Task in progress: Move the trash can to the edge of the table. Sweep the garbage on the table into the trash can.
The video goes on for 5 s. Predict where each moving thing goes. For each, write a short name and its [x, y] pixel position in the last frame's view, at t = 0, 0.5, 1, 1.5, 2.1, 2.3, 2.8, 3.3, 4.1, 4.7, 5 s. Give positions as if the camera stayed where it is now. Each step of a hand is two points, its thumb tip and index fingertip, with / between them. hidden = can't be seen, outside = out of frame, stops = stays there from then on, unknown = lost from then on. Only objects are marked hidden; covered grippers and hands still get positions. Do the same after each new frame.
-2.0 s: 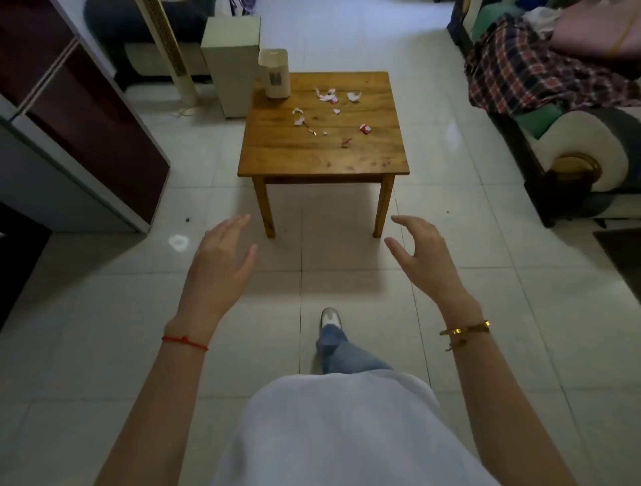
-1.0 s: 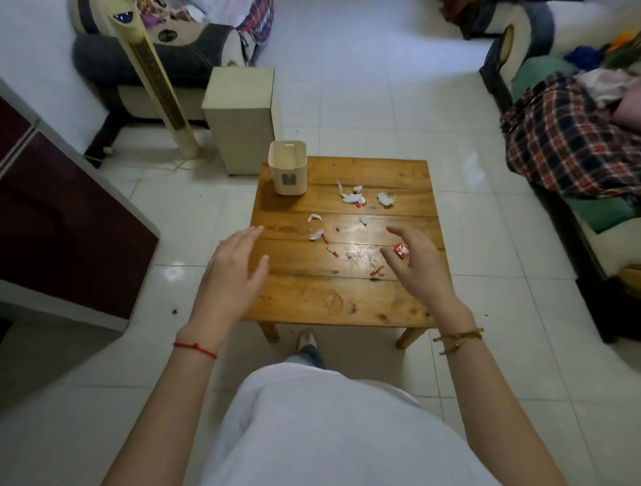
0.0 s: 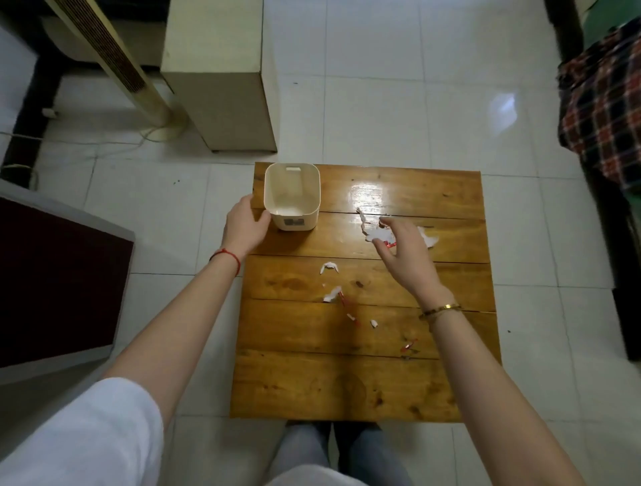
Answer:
small cream trash can: [292, 195] [290, 193] [305, 234] [356, 356] [423, 457] [418, 458] [406, 454] [390, 444] [373, 444] [365, 433] [358, 439]
red square wrapper: [438, 314] [438, 314] [438, 314] [438, 314] [438, 314] [438, 314] [428, 316] [392, 408] [379, 442] [363, 426] [356, 430]
red and white wrapper strip: [352, 318] [352, 318] [352, 318] [352, 318] [352, 318] [352, 318] [352, 318] [352, 318] [352, 318] [338, 329] [337, 412]
left hand: [271, 208]/[258, 195] [272, 204]/[269, 200] [280, 240]/[280, 237] [335, 382]/[330, 368] outside/[411, 482] outside/[401, 477] [389, 476]/[386, 457] [379, 468]/[379, 459] [359, 464]/[360, 454] [345, 449]/[343, 435] [342, 455]/[342, 440]
right hand: [375, 238]/[381, 221] [357, 231]/[360, 218] [377, 266]/[381, 250] [435, 351]/[438, 329] [459, 377]/[457, 352] [450, 359]/[450, 333] [427, 355]/[429, 330] [409, 443]/[396, 421] [381, 434]/[370, 409] [348, 355]/[345, 329] [356, 432]/[342, 407]

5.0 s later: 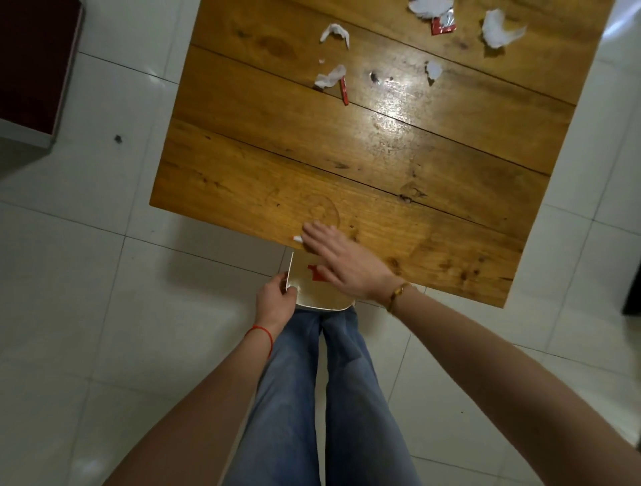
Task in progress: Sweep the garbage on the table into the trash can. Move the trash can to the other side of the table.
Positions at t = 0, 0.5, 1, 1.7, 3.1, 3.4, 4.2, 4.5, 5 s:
small cream trash can: [317, 285] [318, 305] [372, 342] outside outside outside outside [639, 89] [599, 103]
red square wrapper: [317, 273] [316, 308] [362, 334] outside outside outside outside [618, 100] [575, 106]
red and white wrapper strip: [298, 240] [292, 315] [327, 334] outside outside outside outside [623, 120] [582, 125]
large white paper scrap: [499, 31] [499, 31] [499, 31] [499, 31] [499, 31] [499, 31] [499, 31] [499, 31] [550, 77]
left hand: [292, 288]/[296, 277] [287, 319]/[289, 315] [328, 350]/[324, 335] outside outside outside outside outside/[626, 121] [608, 125]/[584, 129]
right hand: [316, 265]/[306, 232] [340, 304]/[339, 272] [442, 364]/[448, 328] outside outside outside outside [579, 8]/outside [610, 72]/[570, 79]

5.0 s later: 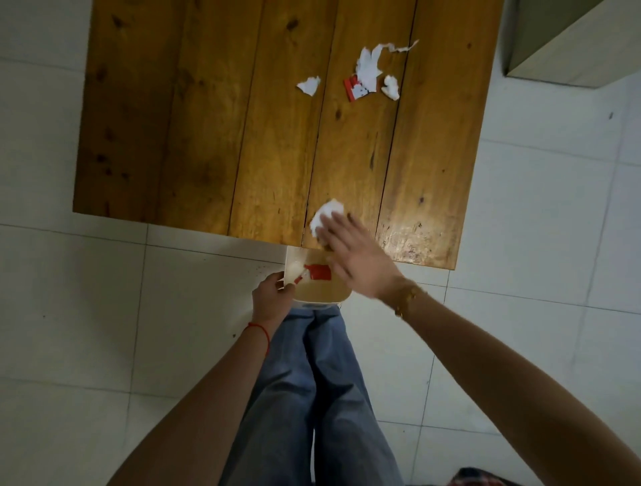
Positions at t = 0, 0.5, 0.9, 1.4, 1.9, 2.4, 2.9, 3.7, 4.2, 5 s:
small cream trash can: [314, 279] [318, 275] [319, 277] [297, 278] [313, 277] [312, 280] [311, 313] [365, 373] [517, 367] outside
white paper scrap with long tail: [369, 67] [369, 67] [338, 98] [298, 244] [300, 279] [303, 285] [296, 318] [326, 351] [448, 334] outside
red and silver wrapper: [355, 88] [355, 88] [328, 128] hidden hidden hidden hidden hidden hidden hidden
small triangular paper scrap: [309, 86] [309, 86] [309, 86] [309, 86] [307, 85] [296, 214] hidden hidden hidden hidden
left hand: [290, 286]/[291, 275] [287, 282]/[289, 272] [286, 282]/[288, 271] [285, 282]/[285, 277] [282, 285]/[281, 274] [284, 290]/[283, 280] [280, 330]/[283, 317] [301, 382]/[307, 347] [469, 359]/[454, 323] outside
right hand: [327, 257]/[321, 226] [367, 130]/[380, 92] [333, 147]/[335, 115] [310, 292]/[299, 275] [314, 118]/[318, 81] [312, 244]/[304, 214] [341, 306]/[340, 273] [490, 432]/[505, 381] outside outside

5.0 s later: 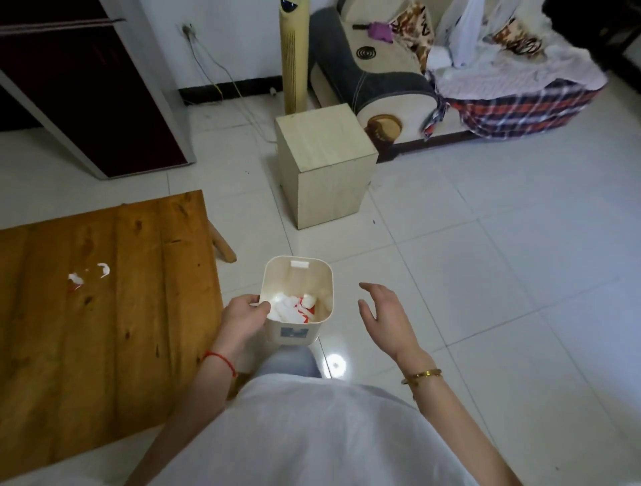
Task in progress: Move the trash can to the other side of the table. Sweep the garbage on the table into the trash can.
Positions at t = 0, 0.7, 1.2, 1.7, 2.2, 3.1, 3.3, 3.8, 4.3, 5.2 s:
small cream trash can: [296, 297] [260, 151] [212, 100] [159, 60] [89, 79] outside outside outside [48, 169] [87, 195]
white paper scrap with long tail: [287, 309] [255, 160] [212, 108] [164, 67] [99, 84] outside outside [5, 131] [55, 164] [93, 193]
red wrapper strip: [76, 288] [76, 288] [76, 288] [76, 288] [76, 288] [76, 288] [76, 288] [76, 288] [76, 288] [95, 228]
left hand: [264, 303]/[265, 298] [236, 158]/[237, 163] [195, 106]/[194, 115] [153, 68]/[154, 78] [90, 86]/[96, 99] outside outside [10, 128]/[22, 137] [59, 158]/[71, 166] [98, 186]/[109, 193]
right hand: [363, 300]/[362, 284] [297, 133]/[295, 129] [246, 74]/[241, 71] [182, 32]/[173, 31] [92, 42]/[82, 47] outside outside outside [13, 221]/[12, 240] [83, 203]/[92, 219]

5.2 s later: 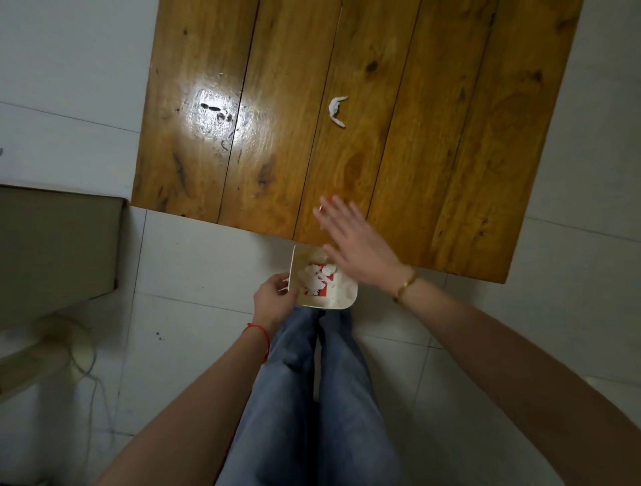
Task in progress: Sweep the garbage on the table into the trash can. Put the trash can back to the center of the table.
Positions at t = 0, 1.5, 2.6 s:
small cream trash can: [322, 280] [331, 317] [317, 134]
white paper scrap with long tail: [312, 280] [321, 325] [290, 143]
left hand: [298, 284]/[292, 276] [307, 335]/[299, 322] [257, 146]/[263, 137]
right hand: [323, 243]/[320, 208] [360, 313]/[366, 276] [375, 147]/[364, 163]

